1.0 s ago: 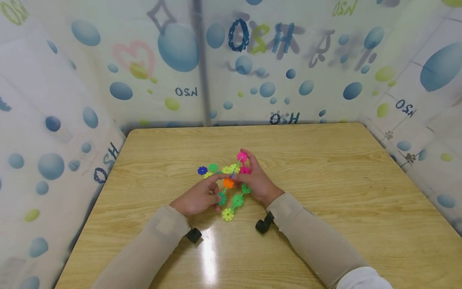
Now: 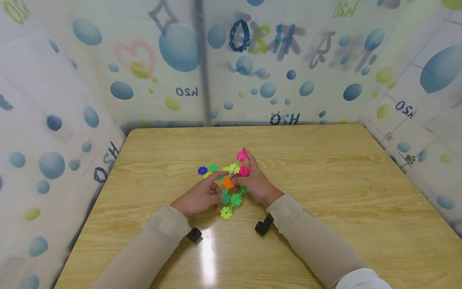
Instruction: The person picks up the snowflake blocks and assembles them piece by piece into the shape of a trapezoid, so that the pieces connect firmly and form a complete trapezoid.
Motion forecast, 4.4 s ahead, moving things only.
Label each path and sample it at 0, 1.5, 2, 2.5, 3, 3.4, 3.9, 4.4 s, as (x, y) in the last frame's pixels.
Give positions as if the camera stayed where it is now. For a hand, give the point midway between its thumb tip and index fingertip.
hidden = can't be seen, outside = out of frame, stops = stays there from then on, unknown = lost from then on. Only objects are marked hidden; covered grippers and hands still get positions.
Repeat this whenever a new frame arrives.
multicolored snowflake block chain: (229, 182) (231, 176) stops
yellow snowflake block: (207, 175) (207, 192) (217, 193) (219, 191) hidden hidden hidden hidden
left hand: (222, 184) (202, 193) (210, 193) (212, 195) (220, 187) (222, 189) stops

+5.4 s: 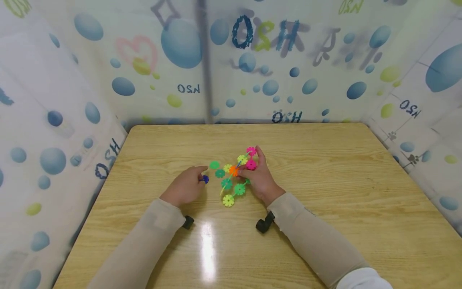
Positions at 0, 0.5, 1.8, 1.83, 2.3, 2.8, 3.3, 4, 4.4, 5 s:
blue snowflake block: (205, 179) (205, 189) (216, 193) (216, 193) (217, 192) (218, 192) (218, 194) (217, 194) (218, 193) (214, 198)
left hand: (201, 174) (201, 190) (210, 192) (211, 191) (214, 188) (215, 188) (216, 186) (219, 184) stops

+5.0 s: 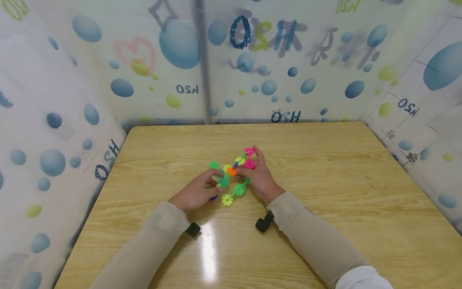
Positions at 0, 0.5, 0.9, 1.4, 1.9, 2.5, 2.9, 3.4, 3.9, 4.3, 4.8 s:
multicolored snowflake block chain: (232, 171) (225, 168) (218, 164) (209, 159) (203, 158) (203, 157) (205, 158) (206, 159) (207, 160) (208, 162) (200, 156)
blue snowflake block: (214, 197) (205, 190) (199, 188) (192, 186) (192, 188) (195, 189) (198, 191) (199, 191) (199, 192) (200, 195) (193, 189)
yellow snowflake block: (227, 168) (227, 168) (227, 168) (227, 168) (234, 174) (219, 175) (207, 185) (207, 183) (205, 185) (204, 188) (200, 182)
left hand: (219, 183) (211, 175) (206, 173) (197, 171) (193, 170) (196, 169) (197, 170) (197, 168) (199, 160) (201, 162) (192, 157)
right hand: (243, 157) (236, 151) (233, 155) (229, 159) (231, 174) (217, 176) (204, 183) (203, 182) (203, 184) (203, 187) (229, 158)

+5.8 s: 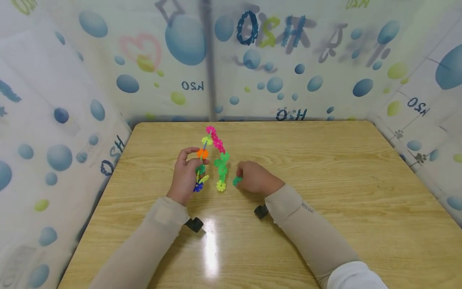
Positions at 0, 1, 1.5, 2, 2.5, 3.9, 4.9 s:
teal snowflake block: (237, 181) (215, 177) (214, 179) (207, 171) (208, 171) (210, 174) (214, 177)
green snowflake block: (218, 162) (218, 162) (218, 162) hidden hidden (238, 179) (222, 172)
right hand: (233, 181) (213, 173) (212, 175) (231, 160) (225, 171) (233, 180) (219, 170)

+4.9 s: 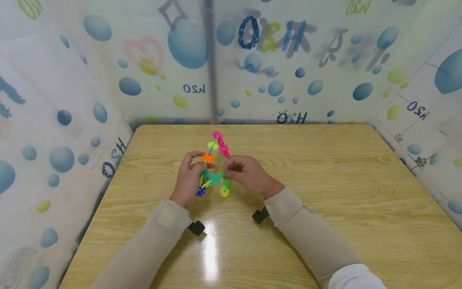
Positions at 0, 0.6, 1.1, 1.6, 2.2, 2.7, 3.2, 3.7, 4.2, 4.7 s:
blue snowflake block: (201, 192) (201, 193) (202, 193) (203, 193) (200, 190) (200, 190) (202, 190) (204, 192) (205, 192) (212, 190)
yellow snowflake block: (207, 184) (208, 185) (207, 186) (208, 186) (204, 182) (205, 181) (207, 183) (210, 184) (211, 184) (217, 183)
right hand: (220, 172) (220, 174) (219, 176) (220, 171) (222, 177) (223, 168) (229, 160) (230, 159) (226, 164) (222, 165)

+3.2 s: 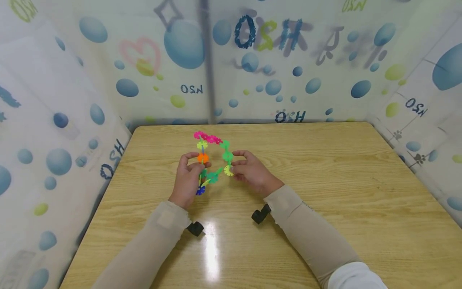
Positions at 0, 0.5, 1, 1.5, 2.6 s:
blue snowflake block: (201, 190) (203, 192) (204, 192) (211, 190) (213, 189)
yellow snowflake block: (206, 183) (209, 184) (209, 184) (216, 183) (218, 181)

